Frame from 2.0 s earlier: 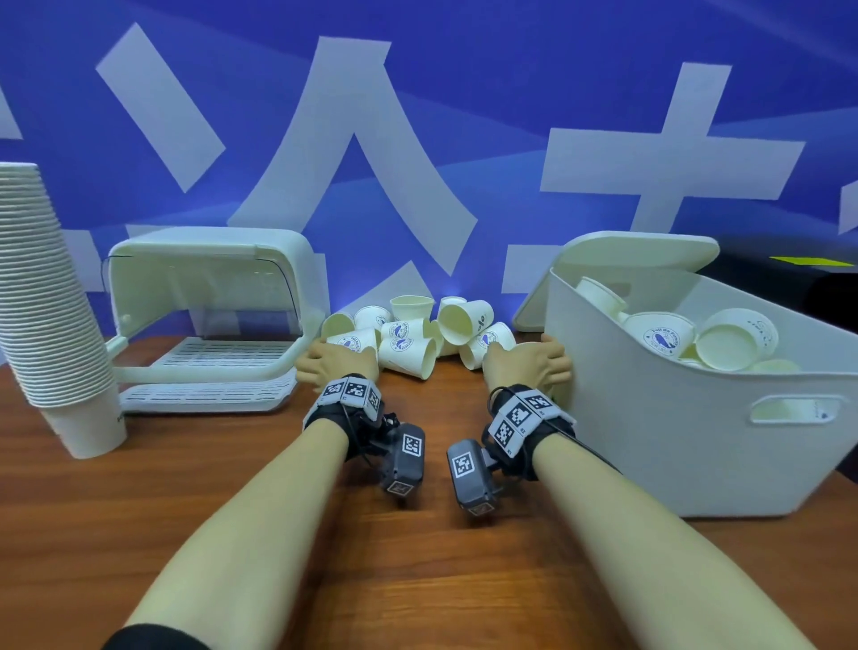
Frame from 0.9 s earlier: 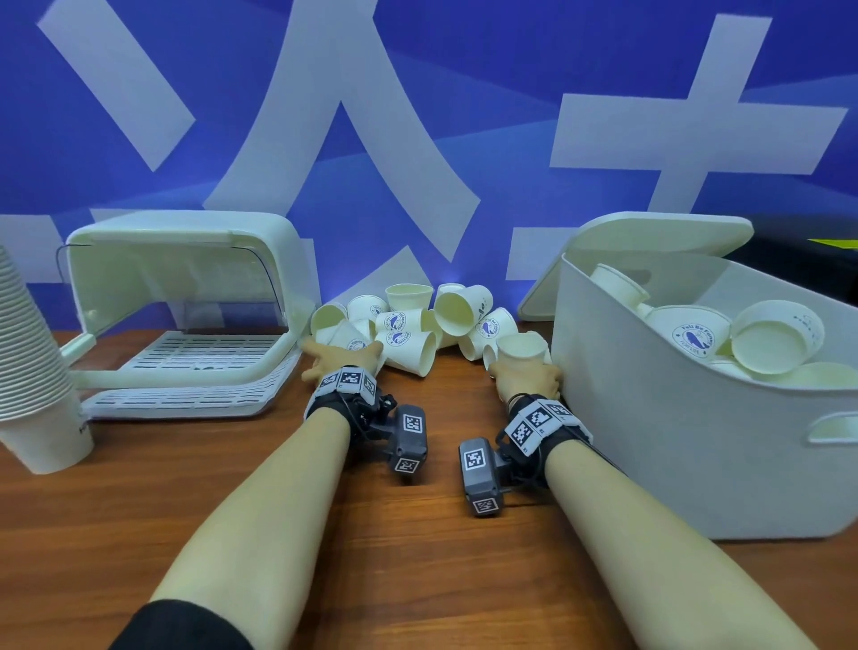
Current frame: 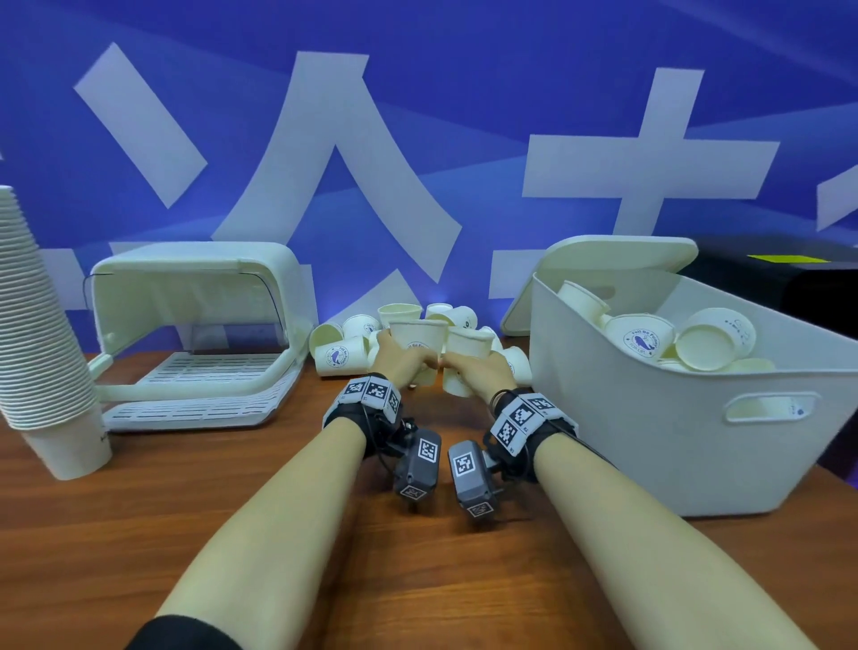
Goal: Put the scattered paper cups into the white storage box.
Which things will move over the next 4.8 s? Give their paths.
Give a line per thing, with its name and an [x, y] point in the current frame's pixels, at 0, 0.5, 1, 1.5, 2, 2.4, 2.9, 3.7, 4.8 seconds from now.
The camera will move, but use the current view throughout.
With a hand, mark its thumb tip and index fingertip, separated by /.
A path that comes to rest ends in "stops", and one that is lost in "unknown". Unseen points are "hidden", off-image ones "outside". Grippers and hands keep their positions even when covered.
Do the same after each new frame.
white paper cup with blue logo: [418, 343] [437, 268] [500, 224] [586, 230] [616, 268] [605, 285] [592, 305] stops
white paper cup with blue logo: [466, 357] [496, 280] [567, 238] [638, 245] [648, 281] hidden hidden [677, 309] [677, 309]
left hand: [446, 361]/[414, 349] [463, 288]/[422, 269] [533, 239]/[479, 227] [606, 265]/[564, 226] [623, 277]/[609, 252] [614, 290]/[615, 273] [578, 267]/[583, 272] [447, 295]/[450, 303] [407, 361]/[408, 342]
right hand: [441, 358]/[452, 357] [464, 279]/[481, 297] [534, 234]/[547, 246] [607, 233]/[611, 259] [652, 256]/[655, 273] [644, 264]/[655, 281] [609, 266]/[617, 279] [492, 278]/[498, 288] [480, 352]/[486, 363]

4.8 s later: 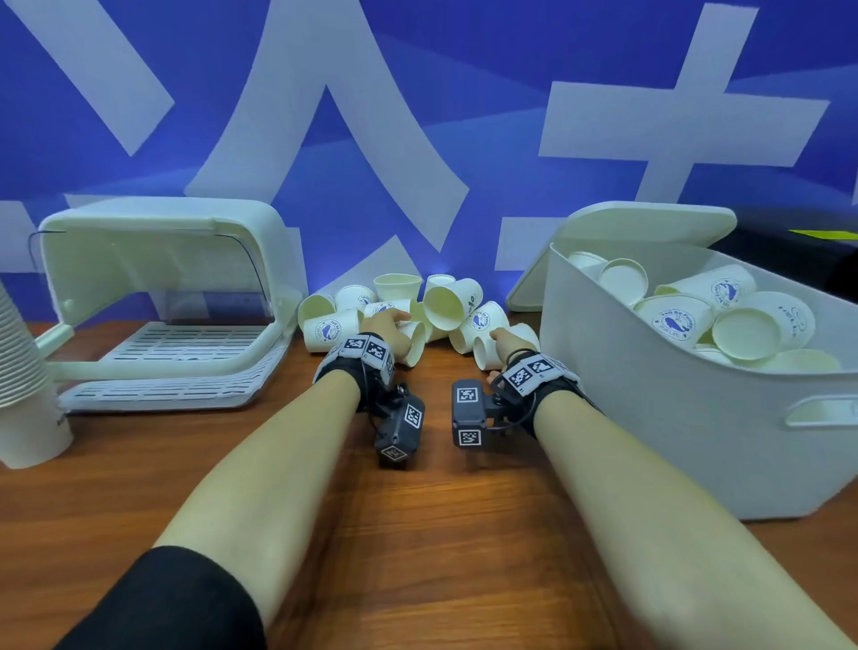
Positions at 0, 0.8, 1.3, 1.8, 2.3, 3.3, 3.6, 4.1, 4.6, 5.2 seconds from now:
white paper cup with blue logo: [406, 342] [408, 345] [401, 343] [425, 348] [438, 277] [659, 183] [707, 221] [702, 297] [693, 336] [693, 336]
white paper cup with blue logo: [507, 346] [499, 347] [494, 348] [490, 359] [499, 284] [731, 184] [774, 222] [769, 292] [755, 331] [772, 336]
left hand: [407, 339]/[407, 318] [420, 373]/[398, 333] [427, 357]/[376, 330] [449, 335]/[409, 345] [469, 263]/[404, 265] [676, 204]/[598, 190] [753, 228]/[622, 198] [781, 264]/[632, 265] [736, 281]/[603, 260] [617, 220]/[579, 263]

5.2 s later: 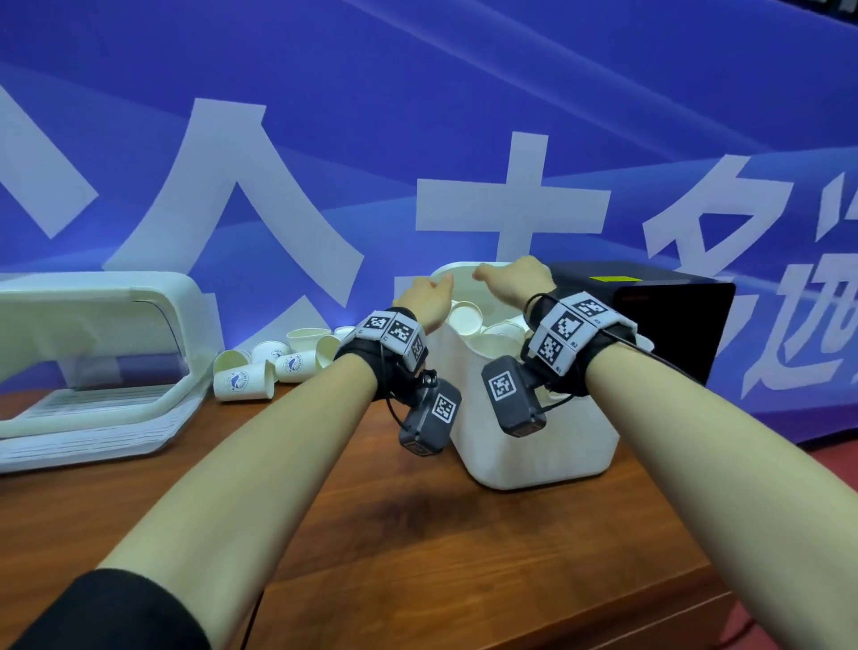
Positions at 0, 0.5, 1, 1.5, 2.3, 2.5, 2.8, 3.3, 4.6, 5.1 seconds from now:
white paper cup with blue logo: [244, 382] [244, 382] hidden hidden [251, 376] [254, 377] [262, 380] [281, 386] [330, 276] [427, 259]
white paper cup with blue logo: [340, 351] [340, 351] [340, 351] [340, 351] [335, 355] [333, 358] [330, 374] [314, 392] [382, 265] [473, 254]
left hand: [446, 274]/[433, 306] [360, 299]/[362, 318] [304, 340]/[303, 345] [260, 365]/[274, 356] [260, 394]/[250, 371] [265, 395]/[248, 374] [272, 398]/[247, 373] [288, 410]/[262, 385] [362, 262]/[309, 266] [441, 268]/[406, 256]
right hand: [476, 269]/[499, 279] [381, 289]/[394, 295] [345, 330]/[365, 333] [352, 357]/[360, 344] [348, 371]/[334, 333] [342, 368]/[336, 339] [328, 387]/[337, 357] [324, 413]/[332, 390] [341, 265]/[384, 277] [446, 250]/[477, 265]

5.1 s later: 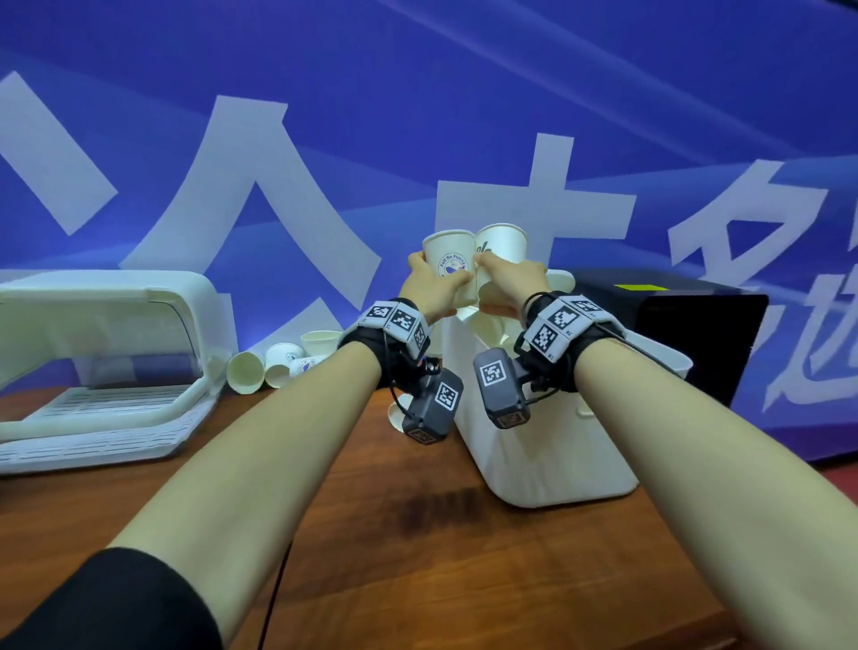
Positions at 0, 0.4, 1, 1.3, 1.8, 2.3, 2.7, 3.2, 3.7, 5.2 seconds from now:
white paper cup with blue logo: [450, 264] [491, 267] [500, 279] [503, 295] hidden hidden hidden [512, 301] stops
white paper cup with blue logo: [499, 260] [540, 274] [547, 291] [540, 303] [548, 322] stops
white paper cup with blue logo: [401, 413] [401, 413] [401, 413] [401, 413] [401, 413] [401, 413] [401, 413] [401, 413] [401, 413] [384, 389]
left hand: [465, 274]/[428, 261] [520, 260]/[488, 270] [515, 259]/[489, 274] [509, 272]/[496, 277] [515, 279]/[506, 307] [450, 263]/[466, 289] [397, 267]/[415, 293] [345, 332]/[351, 338] [315, 363]/[320, 372] [323, 390]/[318, 364]
right hand: [472, 256]/[502, 272] [515, 268]/[522, 281] [531, 275]/[538, 287] [535, 287]/[540, 299] [540, 286]/[546, 299] [490, 258]/[500, 270] [418, 269]/[424, 280] [390, 334]/[392, 340] [389, 377]/[407, 383] [366, 392]/[409, 394]

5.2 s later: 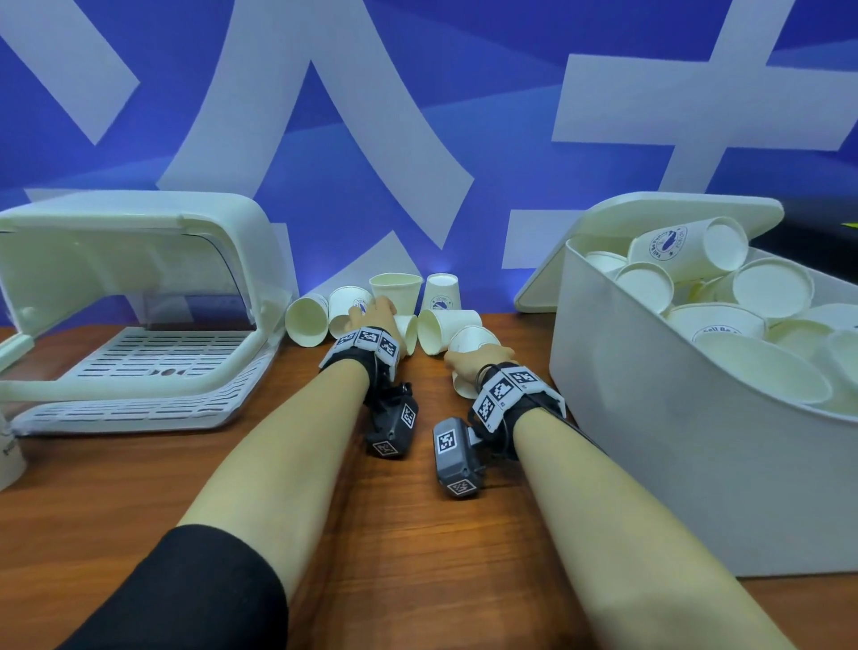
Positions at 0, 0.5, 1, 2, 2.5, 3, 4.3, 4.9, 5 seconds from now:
white paper cup with blue logo: [395, 334] [406, 337] [406, 357] [448, 214] [605, 155] [735, 245] [748, 297] [741, 294] [724, 307]
white paper cup with blue logo: [472, 357] [474, 353] [466, 361] [530, 215] [708, 158] [857, 221] [851, 313] hidden hidden
left hand: [396, 352]/[390, 318] [413, 359]/[379, 339] [420, 391]/[381, 372] [488, 208]/[419, 225] [635, 164]/[569, 172] [784, 254]/[712, 253] [742, 282]/[681, 307] [707, 274]/[699, 280] [679, 288]/[666, 329]
right hand: [448, 358]/[501, 361] [442, 359]/[488, 361] [441, 390]/[490, 377] [473, 231]/[501, 254] [670, 168]/[669, 194] [813, 232]/[849, 245] outside/[843, 312] [786, 282]/[814, 308] [741, 294]/[780, 321]

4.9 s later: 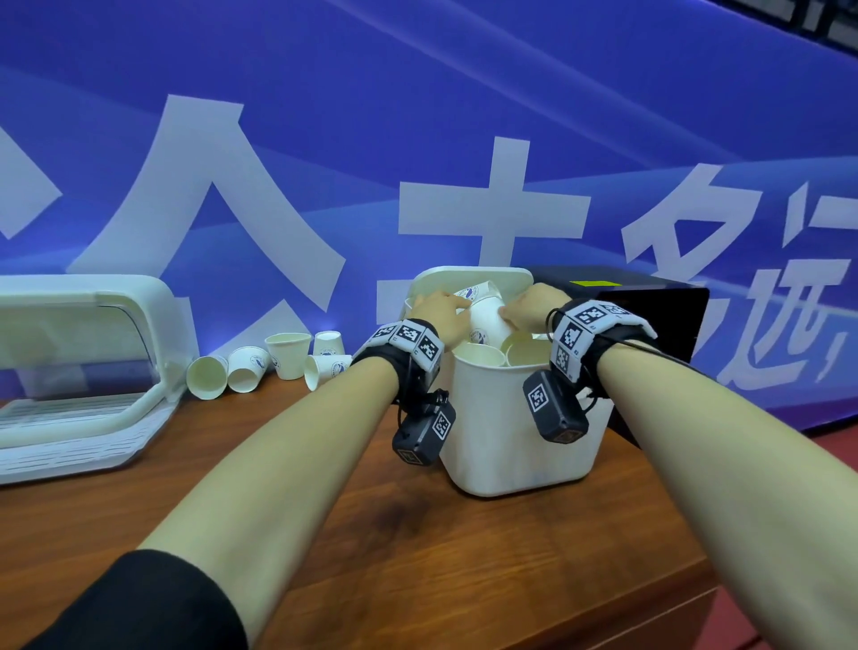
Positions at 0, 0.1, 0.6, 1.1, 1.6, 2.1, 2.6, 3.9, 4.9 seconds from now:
white paper cup with blue logo: [247, 367] [247, 367] [247, 367] [247, 363] [246, 359] [246, 355] [250, 359] [276, 381] [290, 294]
white paper cup with blue logo: [326, 371] [326, 371] [326, 371] [326, 371] [326, 371] [320, 368] [320, 371] [318, 390] [348, 301]
left hand: [463, 309]/[469, 315] [452, 319]/[448, 343] [401, 296]/[401, 313] [305, 333]/[303, 340] [267, 354]/[271, 356] [273, 362]/[269, 363] [261, 370]/[254, 354] [285, 412]/[275, 405] [321, 318]/[273, 307]
right hand: [502, 311]/[519, 324] [486, 320]/[508, 334] [450, 277]/[463, 290] [351, 307]/[365, 318] [340, 344]/[341, 350] [330, 361]/[326, 347] [319, 369]/[317, 355] [301, 402]/[331, 390] [322, 306]/[364, 307]

